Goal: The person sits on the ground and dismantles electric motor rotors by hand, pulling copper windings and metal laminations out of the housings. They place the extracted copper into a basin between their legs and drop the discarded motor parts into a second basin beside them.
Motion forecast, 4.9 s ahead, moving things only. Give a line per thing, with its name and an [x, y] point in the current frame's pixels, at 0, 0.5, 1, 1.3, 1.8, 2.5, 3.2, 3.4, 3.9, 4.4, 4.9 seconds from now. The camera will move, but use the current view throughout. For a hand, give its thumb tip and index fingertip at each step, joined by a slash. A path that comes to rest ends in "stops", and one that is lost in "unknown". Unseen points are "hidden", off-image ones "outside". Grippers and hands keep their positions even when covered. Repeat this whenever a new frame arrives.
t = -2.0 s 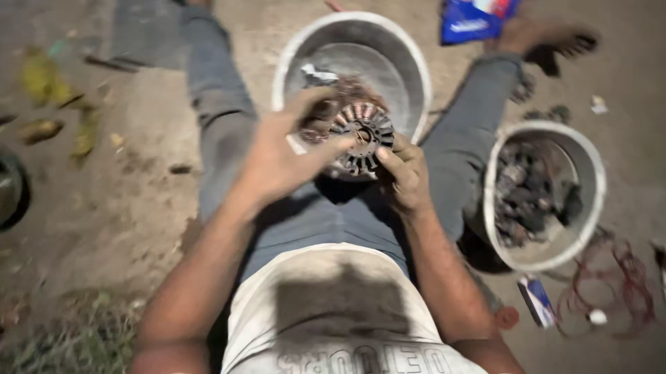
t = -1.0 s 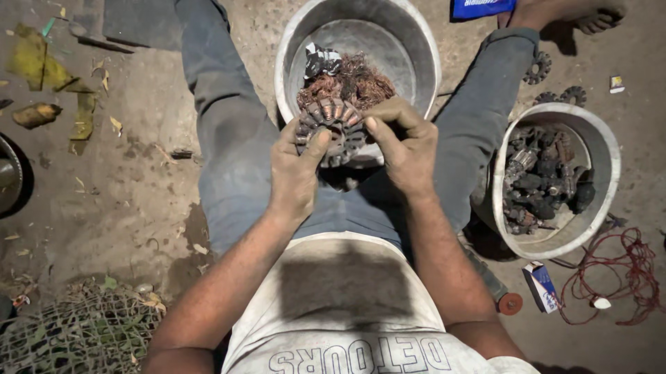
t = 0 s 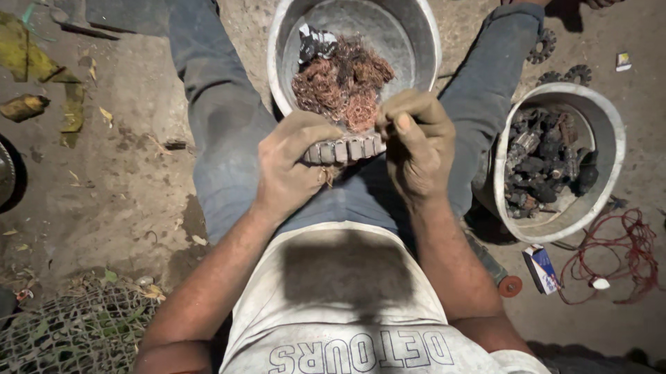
round toothed motor stator with copper windings: [341, 149] [351, 148] [339, 139] [332, 136] [335, 143] [341, 133] [348, 142] [346, 151] [334, 146] [341, 148] [339, 143]
left hand: [346, 160]/[336, 133] [345, 161]/[325, 126] [331, 129]/[333, 121] [328, 126]/[324, 127] [316, 126]/[323, 141] [321, 126]/[335, 124] [320, 132]/[337, 155] [334, 144]/[316, 134] [340, 140]/[331, 128] [347, 146]/[338, 135] [343, 141]/[331, 140]
right hand: [404, 116]/[394, 114] [389, 145]/[371, 107] [371, 143]/[374, 106] [369, 154]/[378, 139] [356, 167]/[357, 160] [386, 131]/[390, 128] [371, 154]/[371, 133] [374, 153]/[372, 137] [372, 156]/[380, 147] [383, 139]/[373, 165] [366, 153]/[376, 148]

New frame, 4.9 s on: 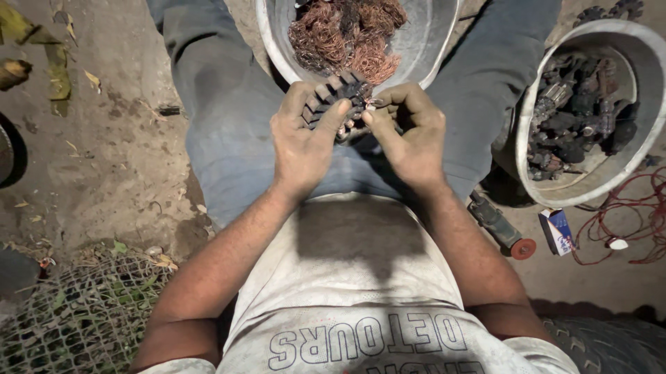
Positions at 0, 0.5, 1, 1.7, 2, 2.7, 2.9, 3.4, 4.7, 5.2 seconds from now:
round toothed motor stator with copper windings: [338, 104] [315, 111] [260, 92] [298, 92] [286, 96] [317, 68] [321, 77] [343, 85] [325, 113] [315, 98]
orange-handled scissors: hidden hidden hidden hidden hidden [455, 136] [400, 105] [393, 96] [372, 122] [361, 138]
left hand: [343, 101]/[330, 101] [309, 96]/[298, 84] [252, 74]/[272, 79] [295, 68]/[299, 78] [278, 76]/[287, 72] [303, 59]/[316, 48] [310, 75]/[316, 59] [370, 96]/[351, 73] [294, 79]/[349, 72] [271, 64]/[324, 44]
right hand: [369, 115]/[380, 109] [365, 121]/[376, 109] [520, 152]/[518, 156] [443, 146]/[459, 143] [420, 146]/[434, 138] [441, 139]/[464, 115] [399, 125]/[417, 93] [390, 116]/[402, 85] [375, 136]/[380, 108] [367, 156]/[383, 127]

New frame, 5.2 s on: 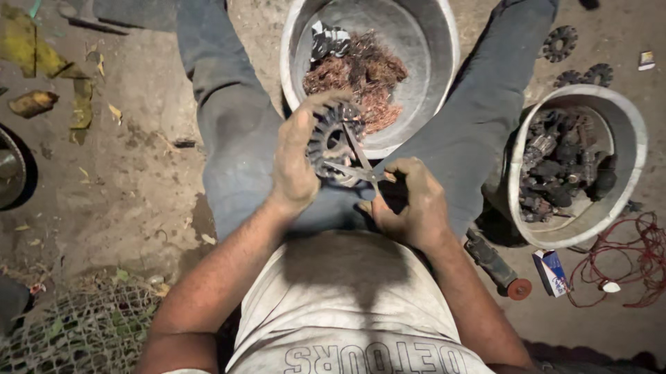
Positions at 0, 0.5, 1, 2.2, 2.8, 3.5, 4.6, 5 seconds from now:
round toothed motor stator with copper windings: [335, 142] [340, 138] [349, 137] [371, 150] [356, 106] [356, 106] [393, 122] [409, 154]
orange-handled scissors: [371, 177] [376, 168] [381, 175] [391, 182] [385, 154] [380, 149] [396, 162] [415, 183]
left hand: [301, 114]/[345, 97] [305, 104]/[351, 89] [315, 105]/[354, 88] [382, 176]/[378, 103] [377, 143]/[337, 61] [340, 103]/[363, 46] [399, 150]/[410, 81] [423, 203]/[429, 109]
right hand: [376, 193]/[392, 168] [370, 185]/[396, 161] [377, 191]/[401, 168] [364, 215]/[385, 174] [371, 181]/[390, 159] [362, 173]/[381, 155] [367, 182]/[393, 165] [382, 201]/[395, 178]

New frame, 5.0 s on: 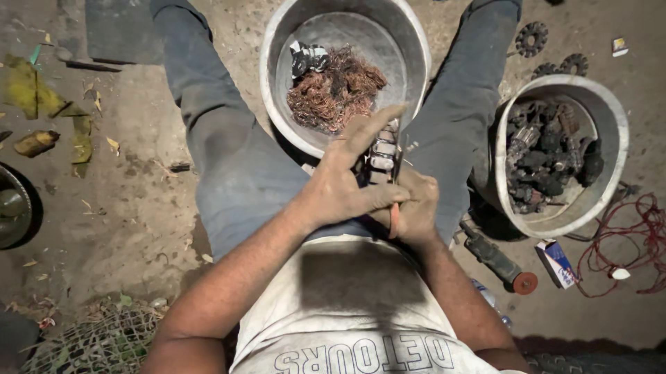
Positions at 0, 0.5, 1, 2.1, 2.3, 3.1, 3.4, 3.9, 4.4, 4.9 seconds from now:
round toothed motor stator with copper windings: [383, 154] [365, 145] [367, 159] [347, 161] [333, 155] [329, 157] [340, 173] [345, 170] [343, 176] [337, 172]
orange-handled scissors: [396, 182] [380, 175] [383, 184] [384, 189] [408, 187] hidden hidden hidden hidden hidden
left hand: [402, 199]/[397, 109] [379, 181]/[375, 106] [383, 196]/[377, 115] [356, 174]/[363, 123] [312, 134]/[347, 111] [313, 143]/[340, 142] [346, 170]/[355, 158] [342, 164]/[347, 150] [338, 174]/[339, 153] [337, 173]/[337, 153]
right hand: [366, 202]/[377, 179] [362, 208]/[364, 205] [360, 209]/[364, 200] [370, 223]/[372, 218] [394, 199]/[397, 176] [442, 191]/[447, 199] [435, 148]/[442, 138] [377, 141]/[380, 149] [370, 138]/[370, 148] [379, 137]/[381, 138]

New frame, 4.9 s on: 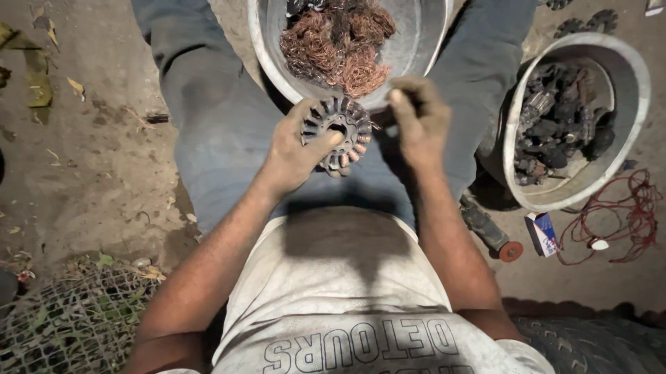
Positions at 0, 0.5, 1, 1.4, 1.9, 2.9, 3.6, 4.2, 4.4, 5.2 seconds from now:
round toothed motor stator with copper windings: [336, 133] [340, 133] [340, 141] [347, 144] [345, 135] [341, 132] [334, 130] [341, 137] [339, 139] [335, 124]
left hand: [337, 134]/[338, 110] [354, 141]/[351, 110] [351, 148]/[344, 122] [357, 151]/[355, 131] [350, 140]/[354, 114] [343, 123]/[339, 105] [346, 137]/[334, 109] [353, 138]/[346, 112] [347, 144]/[342, 122] [341, 128]/[333, 110]
right hand: [386, 94]/[388, 95] [369, 119]/[374, 111] [370, 117]/[379, 118] [376, 112]/[377, 115] [386, 110]/[381, 103] [382, 124]/[381, 114] [379, 124]/[394, 107] [377, 114]/[372, 106] [375, 104]/[371, 97] [407, 95]/[407, 93]

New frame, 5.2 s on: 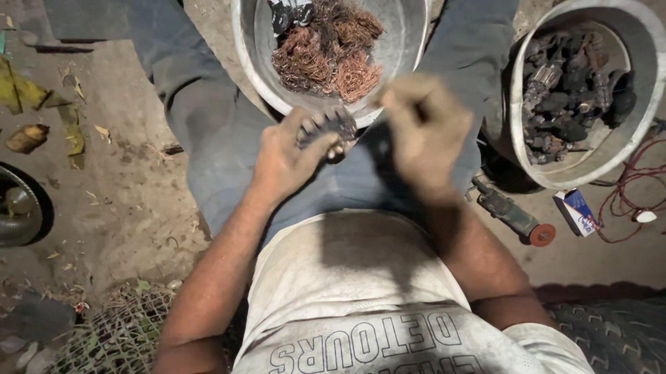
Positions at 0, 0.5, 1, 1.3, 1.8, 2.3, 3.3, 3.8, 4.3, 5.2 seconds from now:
round toothed motor stator with copper windings: [327, 131] [326, 146] [319, 132] [323, 139] [317, 136] [319, 140] [326, 146] [324, 141] [335, 137] [324, 111]
left hand: [333, 134]/[323, 119] [328, 141]/[321, 126] [326, 127]/[311, 121] [327, 137]/[314, 123] [321, 130]/[308, 125] [326, 138]/[315, 130] [333, 146]/[320, 129] [332, 141]/[328, 134] [342, 135]/[338, 112] [317, 88]/[310, 93]
right hand: [388, 93]/[388, 91] [363, 108]/[355, 83] [370, 103]/[368, 94] [373, 67]/[373, 58] [360, 107]/[360, 88] [375, 79]/[377, 82] [348, 99]/[349, 93] [375, 65]/[378, 61] [354, 99]/[349, 78] [358, 106]/[339, 68]

